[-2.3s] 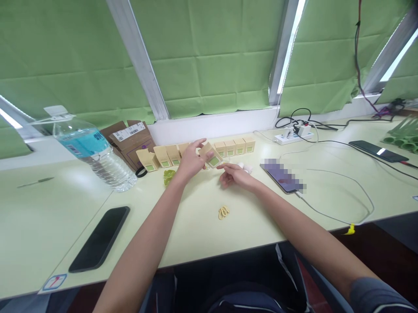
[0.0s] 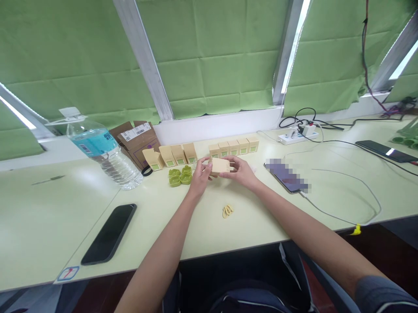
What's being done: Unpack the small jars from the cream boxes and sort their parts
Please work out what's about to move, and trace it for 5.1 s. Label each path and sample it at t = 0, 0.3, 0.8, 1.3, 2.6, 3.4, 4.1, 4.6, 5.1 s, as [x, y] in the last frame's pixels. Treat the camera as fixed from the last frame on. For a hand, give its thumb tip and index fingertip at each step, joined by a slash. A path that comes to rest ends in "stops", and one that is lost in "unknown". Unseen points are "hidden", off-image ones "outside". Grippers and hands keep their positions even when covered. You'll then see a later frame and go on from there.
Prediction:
left hand: [212, 163]/[211, 159] [209, 161]/[214, 164] [210, 164]/[210, 162] [224, 177]/[214, 165] [226, 181]/[215, 170] [222, 173]/[210, 172] [220, 172]/[202, 155] [211, 166]/[209, 164] [209, 165]/[214, 168]
right hand: [220, 175]/[222, 160] [222, 168]/[221, 159] [225, 161]/[220, 165] [226, 160]/[223, 167] [223, 164]/[222, 166] [225, 161]/[225, 165] [227, 162]/[223, 163] [221, 172]/[225, 161] [217, 184]/[226, 165]

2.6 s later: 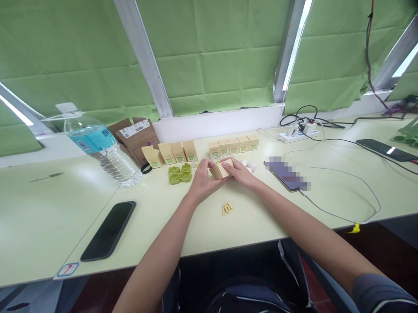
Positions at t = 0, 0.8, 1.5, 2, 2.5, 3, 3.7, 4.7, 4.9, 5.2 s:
left hand: [226, 178]/[215, 168] [221, 171]/[210, 170] [220, 170]/[202, 152] [211, 164]/[208, 162] [208, 162]/[213, 165] [224, 172]/[220, 163] [218, 168]/[216, 161] [219, 168]/[213, 158] stops
right hand: [222, 162]/[221, 164] [225, 158]/[225, 163] [227, 159]/[222, 161] [220, 169]/[225, 159] [217, 182]/[225, 162] [217, 182]/[218, 162] [220, 171]/[216, 159] [224, 164]/[219, 157] stops

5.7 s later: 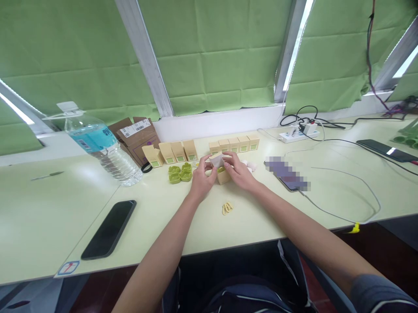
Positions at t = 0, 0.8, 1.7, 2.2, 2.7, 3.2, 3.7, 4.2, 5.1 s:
small cream cardboard box with green label: [222, 172] [218, 170] [218, 167] [217, 162] [218, 161] [211, 161] [211, 162] [210, 161] [217, 162]
green plastic jar base: hidden hidden hidden hidden hidden [219, 163] [222, 164] [227, 166] [231, 164]
left hand: [217, 168]/[213, 156] [225, 172]/[215, 158] [215, 175]/[219, 159] [208, 169]/[220, 157] [206, 169]/[217, 156] [200, 170]/[208, 155] [201, 170]/[210, 155] [206, 170]/[207, 154] [210, 162]/[209, 162]
right hand: [225, 164]/[223, 154] [227, 168]/[221, 168] [226, 170]/[225, 169] [226, 164]/[219, 158] [222, 167]/[218, 159] [223, 164]/[225, 169] [224, 160]/[228, 163] [225, 159]/[225, 160] [230, 155]/[228, 159]

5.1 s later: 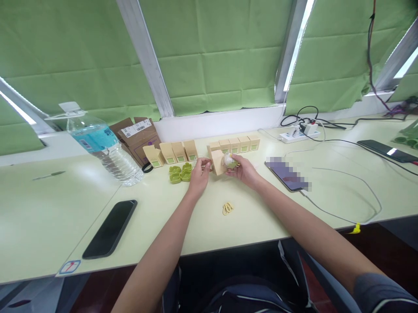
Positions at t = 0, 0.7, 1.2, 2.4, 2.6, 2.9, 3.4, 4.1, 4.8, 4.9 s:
small cream cardboard box with green label: [217, 162] [215, 164] [211, 161] [202, 148] stops
green plastic jar base: [232, 164] [233, 163] [233, 165] [228, 170] [229, 170] [228, 170] [225, 168] [216, 172] [210, 169] [210, 170]
white egg-shaped insert: [227, 160] [228, 158] [228, 159] [224, 164] [225, 164] [224, 164] hidden hidden [216, 174] [217, 174]
clear plastic jar cover: [226, 158] [227, 157] [226, 157] [222, 164] [222, 163] [222, 163] [220, 164] [218, 165] [218, 175] [219, 175]
left hand: [211, 162]/[210, 162] [213, 162]/[211, 158] [207, 158]/[206, 157] [200, 147]/[199, 143] [200, 150]/[201, 145] [202, 149]/[202, 139] [219, 148]/[221, 147] [224, 178]/[221, 163] [220, 169]/[216, 166] [218, 168]/[217, 166]
right hand: [230, 156]/[228, 159] [233, 154]/[231, 159] [232, 155]/[231, 159] [226, 160]/[226, 165] [225, 160]/[226, 164] [224, 161]/[224, 164] [220, 166]/[221, 161] [221, 166]/[220, 163] [215, 177]/[216, 165] [216, 178]/[216, 166]

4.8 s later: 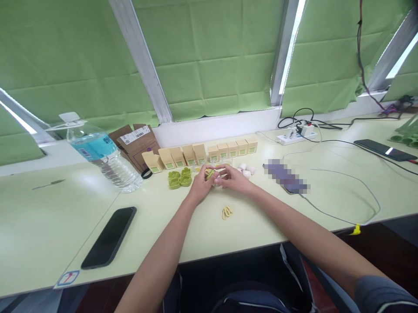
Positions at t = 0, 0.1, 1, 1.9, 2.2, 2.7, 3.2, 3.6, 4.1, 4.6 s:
green plastic jar base: [209, 174] [209, 174] [215, 175] [216, 173] [215, 173] [208, 172] [199, 166] [208, 171] [211, 176] [213, 176]
white egg-shaped insert: [216, 178] [216, 179] hidden [220, 177] [219, 178] [214, 173] [205, 165] [212, 174] [216, 179] [217, 180]
clear plastic jar cover: [217, 179] [218, 179] [221, 178] [222, 178] [221, 178] [220, 175] [218, 167] [233, 158] [237, 161] [238, 160]
left hand: [219, 173]/[215, 171] [217, 172]/[215, 170] [213, 171]/[213, 175] [212, 169]/[213, 172] [211, 169]/[212, 172] [205, 166]/[205, 171] [195, 161]/[195, 166] [203, 167]/[203, 170] [210, 168]/[208, 173] [212, 168]/[210, 173]
right hand: [214, 182]/[214, 170] [215, 182]/[215, 170] [217, 180]/[217, 169] [215, 180]/[215, 170] [215, 179]/[215, 170] [215, 180]/[216, 171] [219, 174]/[220, 162] [234, 160]/[235, 149] [238, 160]/[236, 159] [239, 159]/[237, 160]

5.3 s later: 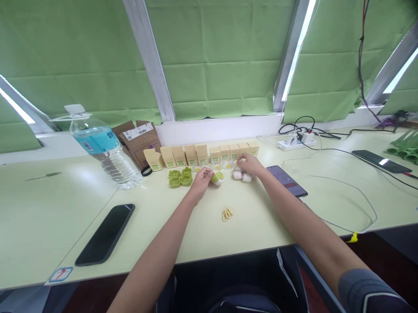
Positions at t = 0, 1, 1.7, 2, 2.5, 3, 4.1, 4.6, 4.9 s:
left hand: [215, 170]/[212, 175] [211, 167]/[210, 171] [213, 167]/[210, 170] [212, 167]/[216, 168] [217, 171]/[217, 168] [217, 173]/[220, 173] stops
right hand: [240, 163]/[238, 161] [212, 182]/[217, 171] [214, 179]/[221, 175] [214, 179]/[222, 175] [215, 180]/[222, 175] [215, 179]/[215, 174] [220, 180]/[218, 179] stops

